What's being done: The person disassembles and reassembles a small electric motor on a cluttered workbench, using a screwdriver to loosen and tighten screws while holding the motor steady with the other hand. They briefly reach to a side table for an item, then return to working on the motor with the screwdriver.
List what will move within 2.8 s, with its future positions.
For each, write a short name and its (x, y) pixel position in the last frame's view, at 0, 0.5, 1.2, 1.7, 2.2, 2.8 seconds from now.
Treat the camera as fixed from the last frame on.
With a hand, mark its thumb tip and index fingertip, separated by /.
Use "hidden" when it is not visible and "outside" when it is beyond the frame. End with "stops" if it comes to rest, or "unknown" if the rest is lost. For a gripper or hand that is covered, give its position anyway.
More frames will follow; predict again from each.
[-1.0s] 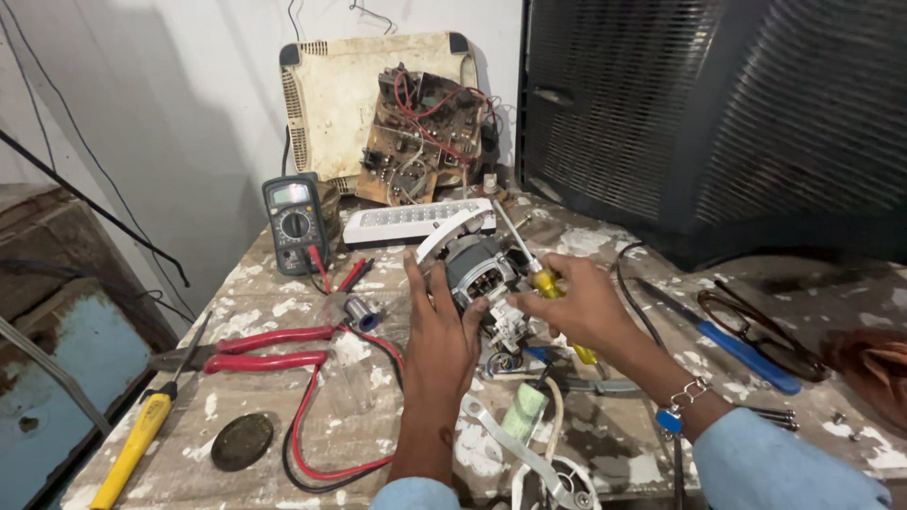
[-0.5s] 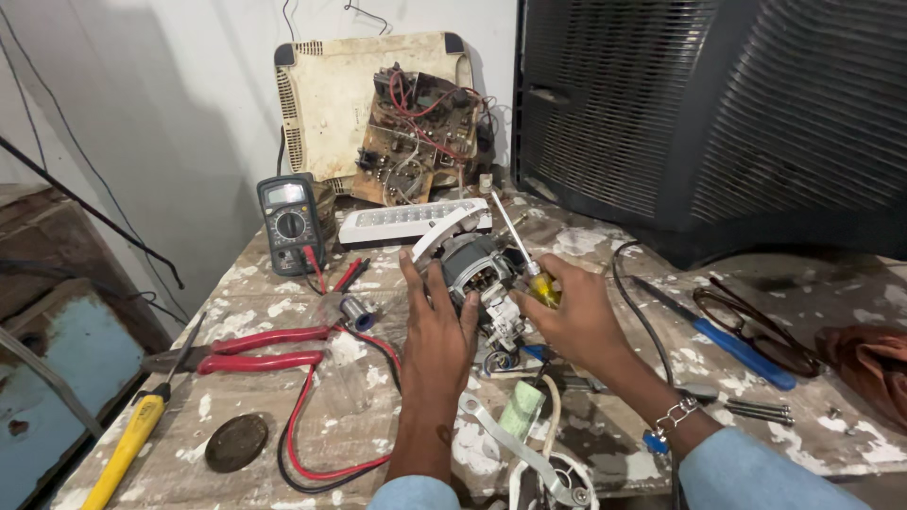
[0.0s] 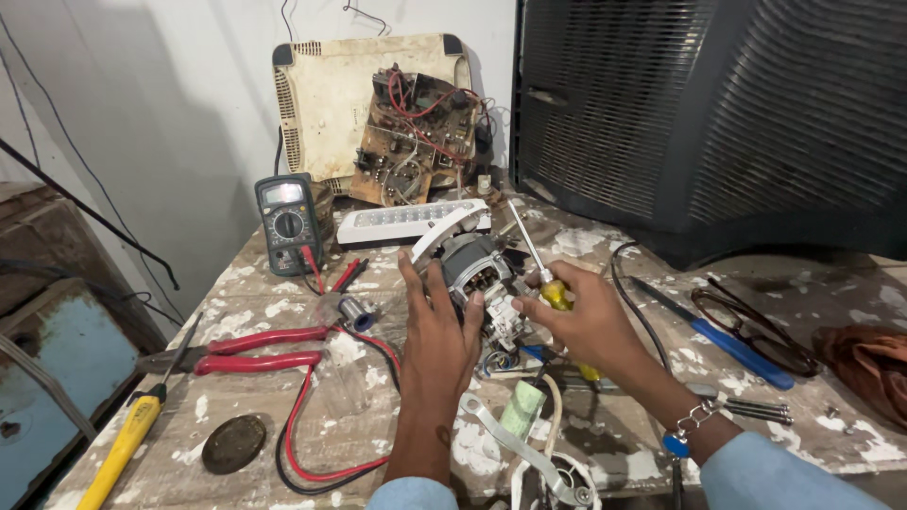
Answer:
yellow-handled screwdriver: (550, 286) (554, 292) (551, 302) (551, 304) (553, 303) (596, 295)
right hand: (518, 306)/(533, 297) (523, 309)/(536, 299) (515, 310)/(533, 319) (509, 311)/(532, 324) (509, 308)/(527, 321) (571, 313)/(584, 271)

